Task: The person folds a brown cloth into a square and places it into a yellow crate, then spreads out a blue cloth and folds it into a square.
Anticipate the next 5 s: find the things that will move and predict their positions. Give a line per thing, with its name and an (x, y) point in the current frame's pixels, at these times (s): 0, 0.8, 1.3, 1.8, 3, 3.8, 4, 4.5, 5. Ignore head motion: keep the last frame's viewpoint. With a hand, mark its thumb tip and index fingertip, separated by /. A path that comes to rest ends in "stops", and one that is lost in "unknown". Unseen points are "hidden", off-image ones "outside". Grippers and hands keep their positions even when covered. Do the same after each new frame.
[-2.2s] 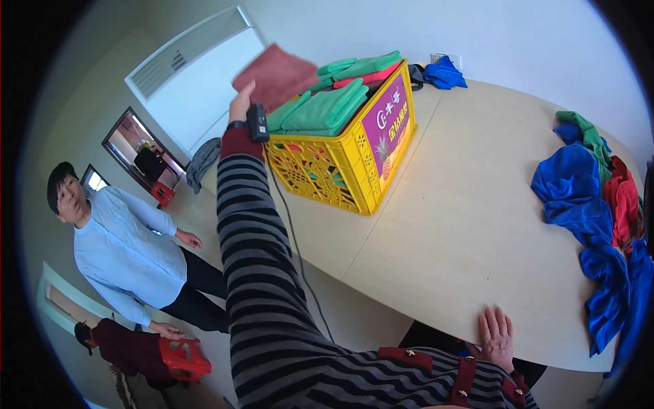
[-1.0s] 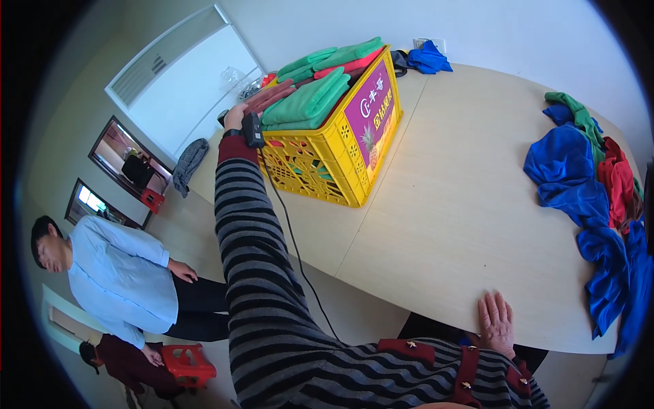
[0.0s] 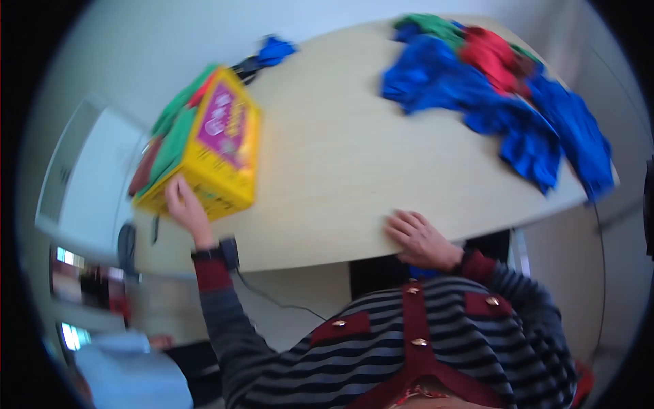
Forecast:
blue cloth: (521, 135) (516, 133) (503, 130) (442, 204) (399, 181) (413, 187) (416, 186) (413, 186) (395, 175)
left hand: (182, 180)/(181, 176) (365, 229)/(367, 228) (361, 220)/(362, 217) (326, 224)/(325, 216) (294, 230)/(285, 222) (272, 223)/(271, 228) (275, 223)/(273, 228) stops
right hand: (402, 256)/(390, 229) (535, 116)/(537, 110) (406, 106)/(400, 100) (419, 182)/(412, 176) (493, 182)/(488, 169) (516, 212)/(515, 197) (518, 207)/(521, 193) (518, 210)/(523, 198) (490, 318)/(489, 315)

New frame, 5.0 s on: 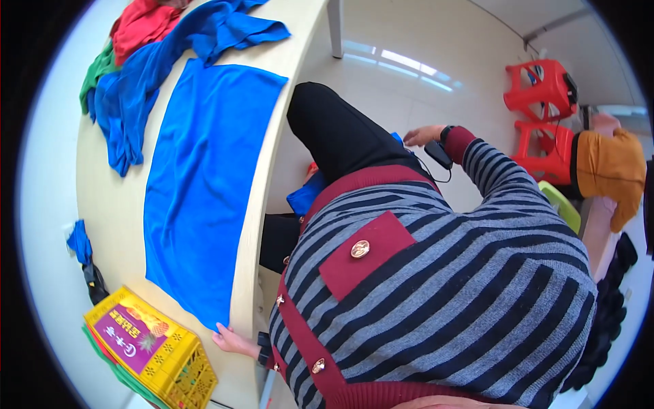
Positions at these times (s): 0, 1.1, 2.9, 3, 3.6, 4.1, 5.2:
blue cloth: (204, 184) (203, 197) (172, 226) (172, 227) (169, 228) (170, 233) (126, 265)
left hand: (217, 325)/(220, 326) (219, 315)/(220, 319) (174, 231)/(168, 231) (174, 232)/(169, 231) (176, 236)/(168, 236) (189, 235)/(178, 241) (143, 378)/(144, 385)
right hand: (404, 144)/(402, 140) (445, 13)/(450, 17) (184, 226)/(167, 231) (185, 226)/(168, 233) (179, 223)/(163, 228) (163, 221)/(154, 228) unknown

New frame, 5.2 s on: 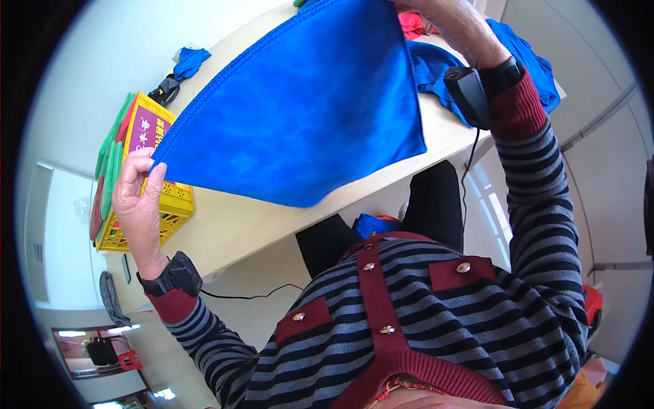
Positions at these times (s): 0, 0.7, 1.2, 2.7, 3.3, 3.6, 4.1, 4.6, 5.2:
blue cloth: (307, 112) (332, 40) (325, 131) (270, 69) (271, 40) (271, 52) (248, 36) (263, 59) (264, 61)
left hand: (161, 166)/(153, 170) (217, 53)/(213, 47) (297, 208)/(298, 195) (201, 74)/(198, 73) (226, 83)/(226, 78) (240, 99)/(239, 93) (220, 79)/(220, 78) (251, 62)/(245, 55) (256, 48)/(252, 42)
right hand: outside (420, 9)/outside (308, 199)/(304, 195) (336, 0)/outside (327, 31)/(321, 27) (323, 49)/(320, 47) (282, 35)/(282, 34) (264, 48)/(266, 39) (258, 42)/(261, 35)

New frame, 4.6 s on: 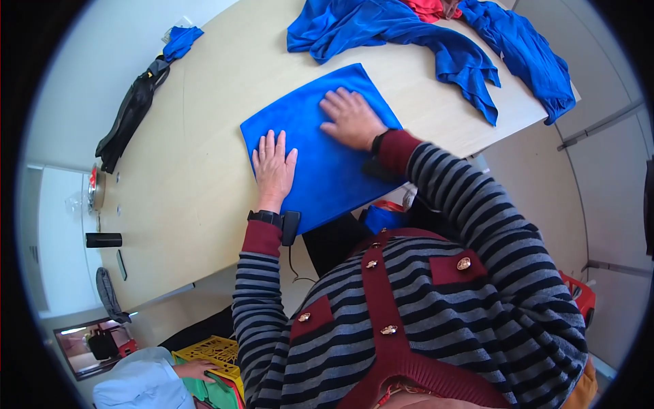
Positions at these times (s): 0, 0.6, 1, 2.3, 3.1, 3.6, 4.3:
left hand: (296, 150)/(282, 130) (301, 114)/(290, 96) (274, 115)/(259, 104) (296, 180)/(276, 164) (370, 98)/(360, 77) (369, 77)/(357, 59) (294, 107)/(283, 90)
right hand: (324, 127)/(323, 101) (305, 105)/(307, 84) (341, 79)/(346, 61) (379, 137)/(382, 110) (366, 164)/(364, 132) (368, 165)/(368, 132) unknown

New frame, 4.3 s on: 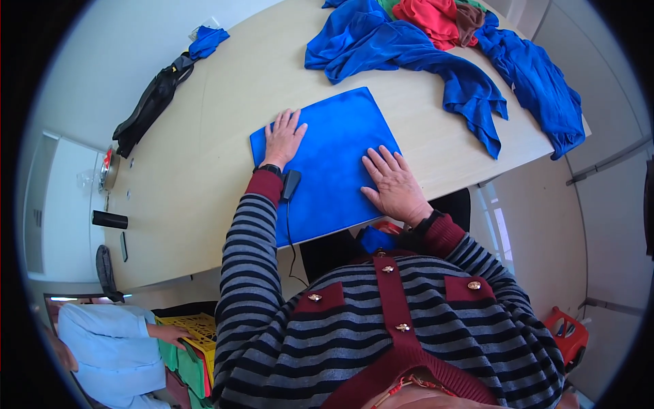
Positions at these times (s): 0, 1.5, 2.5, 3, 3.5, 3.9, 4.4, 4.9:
blue cloth: (329, 166) (327, 171) (334, 167) (325, 174) (325, 179) (321, 178) (323, 165) (321, 169)
left hand: (302, 126)/(294, 108) (279, 162)/(264, 148) unknown

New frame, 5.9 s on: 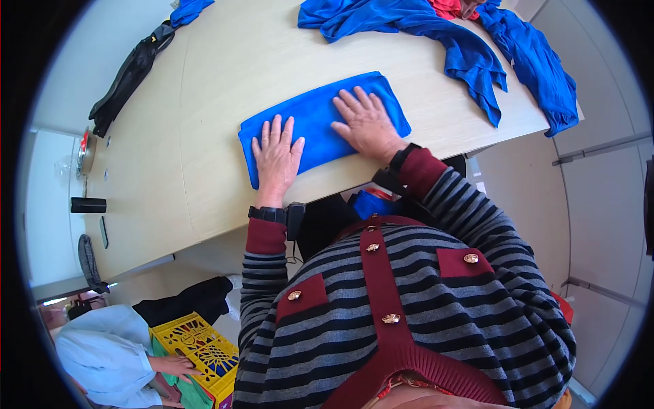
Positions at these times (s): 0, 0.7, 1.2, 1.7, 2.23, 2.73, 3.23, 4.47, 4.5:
blue cloth: (321, 126) (316, 128) (322, 127) (317, 128) (319, 128) (307, 135) (340, 121) (346, 121) (350, 119)
left hand: (302, 141)/(290, 119) (257, 142)/(237, 130) (301, 151)/(284, 129) (261, 148)/(241, 148) (248, 139)/(254, 136) (259, 115)/(262, 108) (344, 94)/(336, 100) (333, 144)/(320, 113) (336, 143)/(322, 112)
right hand: (333, 126)/(336, 97) (374, 102)/(378, 78) (309, 154)/(305, 125) (318, 133)/(320, 105) (313, 126)/(316, 99) (300, 148)/(299, 121) (327, 195)/(317, 172) (315, 159)/(312, 141) (317, 145)/(316, 124)

